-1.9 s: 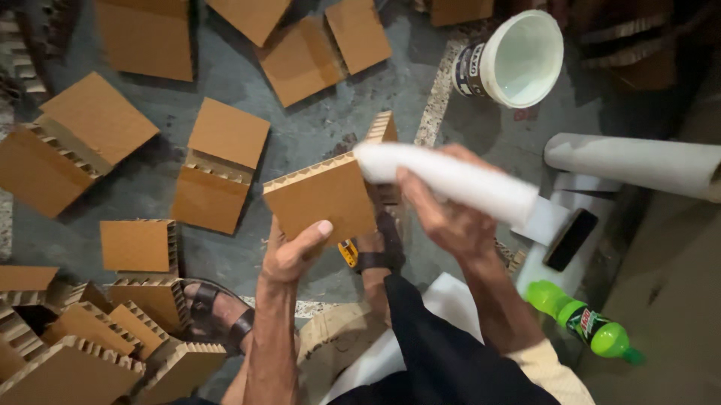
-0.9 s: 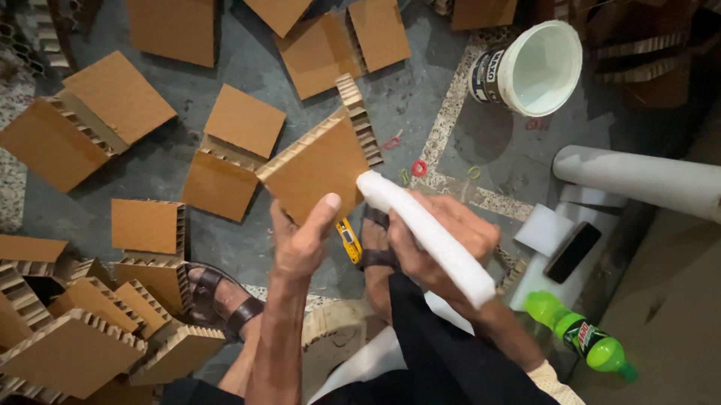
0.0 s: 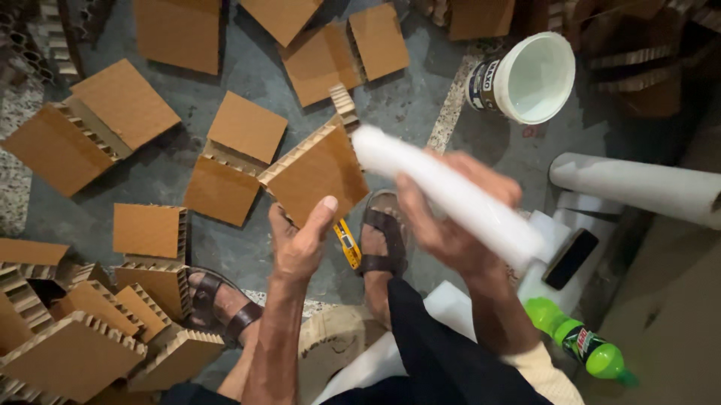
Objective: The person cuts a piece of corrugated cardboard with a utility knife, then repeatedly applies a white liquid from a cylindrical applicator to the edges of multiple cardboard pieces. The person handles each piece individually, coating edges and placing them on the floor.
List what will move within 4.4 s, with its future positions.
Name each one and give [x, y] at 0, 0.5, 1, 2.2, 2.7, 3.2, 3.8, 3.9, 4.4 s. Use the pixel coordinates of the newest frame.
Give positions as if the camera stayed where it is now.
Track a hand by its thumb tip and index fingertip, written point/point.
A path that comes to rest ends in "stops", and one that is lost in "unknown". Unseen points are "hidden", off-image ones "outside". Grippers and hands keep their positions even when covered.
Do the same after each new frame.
white foam strip: [448, 196] [449, 211] [481, 216] [609, 64] [613, 61] [597, 63] [624, 45] [647, 43] [613, 40]
hinged honeycomb cardboard piece: [322, 166] [322, 160] [310, 166] [348, 155] stops
hinged honeycomb cardboard piece: [151, 259] [151, 259] [151, 259] [155, 254] [65, 293] [291, 211] [331, 169] [316, 187] [323, 175]
left hand: [329, 199]/[324, 188] [329, 196]/[330, 192] [306, 195]/[304, 183] [173, 239]/[101, 246] [20, 279]/[62, 209] [252, 243]/[267, 184] [298, 232]/[249, 181] [274, 224]/[242, 198] [256, 215]/[269, 176]
right hand: [398, 177]/[412, 161] [404, 199]/[417, 189] [440, 217]/[441, 209] [580, 75]/[601, 67] [593, 80]/[600, 73] [572, 75]/[595, 62] [592, 63]/[608, 51] [616, 60]/[627, 52] [589, 55]/[594, 50]

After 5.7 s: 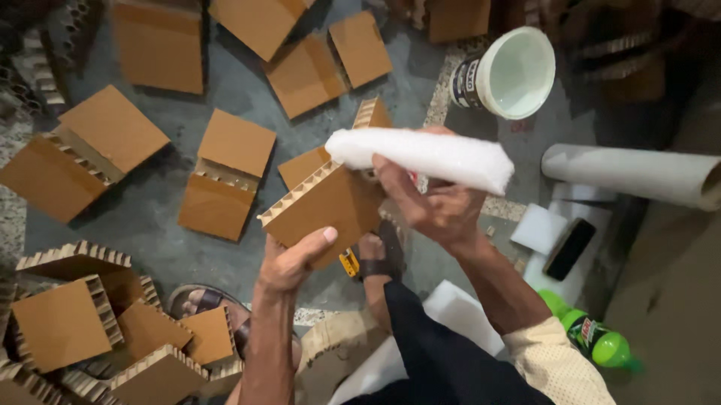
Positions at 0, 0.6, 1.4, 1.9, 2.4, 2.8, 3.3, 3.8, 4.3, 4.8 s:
white foam strip: [421, 154] [429, 221] [403, 229] [415, 251] [410, 234] [416, 206] [612, 220] [563, 113] [519, 67] [571, 62]
hinged honeycomb cardboard piece: [338, 194] [306, 194] [298, 197] [292, 196] [293, 196] [304, 188] [446, 216] [442, 229] stops
hinged honeycomb cardboard piece: [65, 323] [65, 323] [65, 323] [65, 323] [65, 323] [65, 323] [65, 323] [65, 323] [65, 323] [2, 364]
left hand: [327, 237]/[327, 202] [294, 236]/[296, 197] [324, 227]/[323, 196] [314, 224]/[314, 202] [316, 225]/[315, 199] [321, 221]/[319, 189] [434, 219]/[426, 196] [417, 230]/[396, 212] [119, 258]/[73, 269] [58, 299]/outside
right hand: [381, 175]/[389, 158] [401, 217]/[398, 196] [354, 207]/[362, 194] [372, 238]/[377, 229] [368, 223]/[377, 215] [373, 203]/[381, 195] [556, 190]/[558, 190] [523, 118]/[542, 109] [492, 85]/[515, 59] [540, 79]/[566, 66]

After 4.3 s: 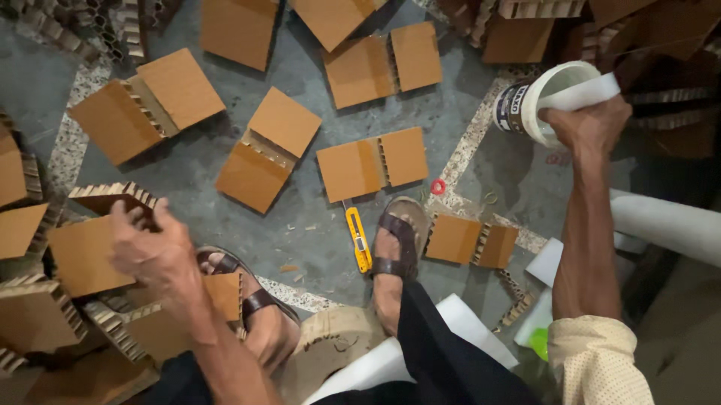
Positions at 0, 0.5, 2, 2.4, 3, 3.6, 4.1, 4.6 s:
white foam strip: [579, 94] [636, 97] [685, 112] [671, 108] [550, 221] [461, 219] [528, 256] [454, 248]
hinged honeycomb cardboard piece: [90, 255] [59, 274] [261, 171] [342, 187] [370, 180] [376, 201] [366, 184] [375, 190]
left hand: [165, 205]/[125, 206] [107, 231]/[44, 238] [246, 216]/[260, 182] [320, 231]/[326, 184] [359, 216]/[348, 167] [371, 231]/[377, 193] [347, 214]/[349, 178] [368, 210]/[361, 164]
right hand: [547, 108]/[576, 86] [600, 109]/[630, 100] [633, 115]/[648, 117] [620, 118]/[629, 119] [496, 219]/[501, 208] [418, 193]/[427, 178] [464, 229]/[476, 215] [424, 216]/[434, 197]

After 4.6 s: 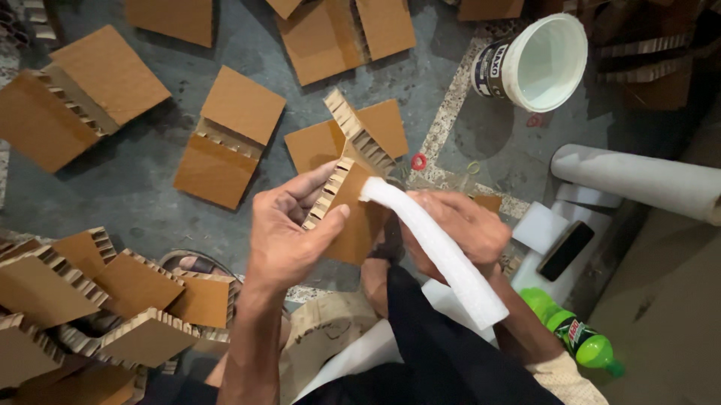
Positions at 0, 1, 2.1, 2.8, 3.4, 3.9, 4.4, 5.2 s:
white foam strip: [442, 244] [445, 230] [649, 236] [615, 67] [598, 80] [619, 76] [645, 87] [569, 52]
hinged honeycomb cardboard piece: [351, 180] [349, 180] [466, 154] [480, 155] stops
hinged honeycomb cardboard piece: [135, 283] [135, 283] [135, 283] [135, 283] [135, 283] [26, 257] [261, 158] [294, 156]
left hand: [345, 208]/[333, 155] [336, 206]/[270, 129] [449, 160]/[444, 123] [109, 240]/[53, 245] [167, 261]/[84, 249] outside [114, 211]/[198, 179] [268, 184]/[273, 188]
right hand: [407, 211]/[416, 191] [412, 204]/[413, 188] [601, 210]/[606, 213] [600, 83]/[611, 81] [598, 98]/[601, 99] [618, 105]/[615, 107] [629, 104]/[631, 104] [545, 67]/[558, 56]

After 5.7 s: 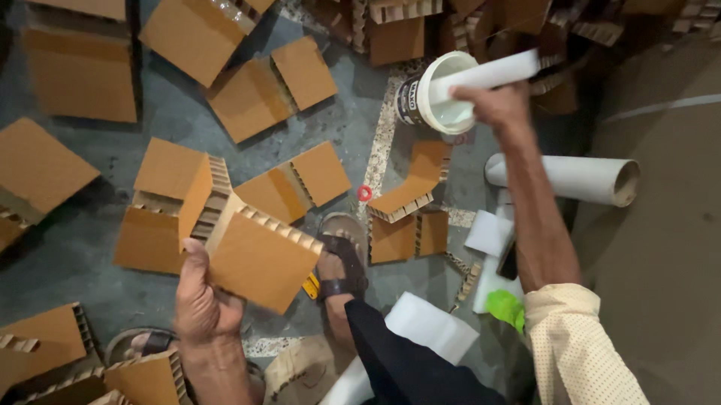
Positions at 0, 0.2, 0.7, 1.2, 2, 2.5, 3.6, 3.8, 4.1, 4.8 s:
white foam strip: [484, 75] [517, 60] [465, 73] [477, 102] [363, 209] [379, 244] [394, 264] [361, 251] [378, 277] [357, 259]
hinged honeycomb cardboard piece: [239, 233] [241, 231] [260, 227] [253, 226] [281, 245] [258, 238] [284, 229] [272, 232] [255, 229] [253, 234]
left hand: [178, 244]/[207, 212] [222, 250]/[227, 216] [255, 257]/[234, 213] [198, 244]/[192, 228] [273, 278]/[274, 250] [241, 277]/[243, 244] [286, 262]/[270, 240] [279, 264]/[277, 237] [263, 262]/[263, 235] [258, 264]/[253, 239]
right hand: [458, 93]/[469, 80] [488, 79]/[492, 76] [441, 94]/[450, 81] [473, 116]/[471, 116] [320, 206]/[327, 192] [348, 241]/[351, 230] [321, 227]/[330, 212] [320, 240]/[325, 231] [330, 264]/[333, 255] [299, 245]/[301, 232]

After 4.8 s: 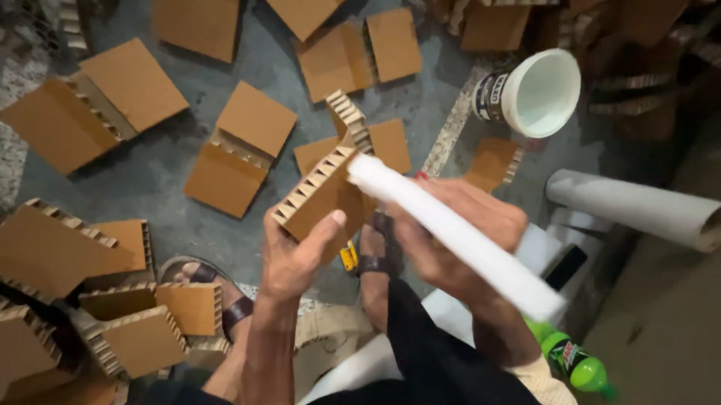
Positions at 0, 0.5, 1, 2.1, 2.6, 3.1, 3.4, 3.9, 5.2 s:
white foam strip: [456, 233] [465, 237] [471, 239] [615, 165] [571, 178] [583, 179] [571, 181] [604, 181] [589, 146]
hinged honeycomb cardboard piece: [336, 183] [326, 175] [330, 169] [302, 170] [300, 167] [295, 165] [294, 167] [300, 164] [287, 163]
left hand: [337, 213]/[336, 188] [331, 208]/[325, 183] [335, 206]/[330, 182] [304, 199]/[282, 161] [299, 195]/[280, 159] [293, 194]/[273, 157] [292, 194]/[271, 156] [300, 193]/[277, 153] [288, 192]/[262, 151]
right hand: [397, 204]/[405, 190] [400, 209]/[414, 203] [410, 211]/[420, 203] [602, 144]/[619, 129] [575, 168]/[584, 146] [584, 165]/[596, 146] [575, 167]/[584, 148] [598, 170]/[622, 146] [581, 163]/[589, 172]

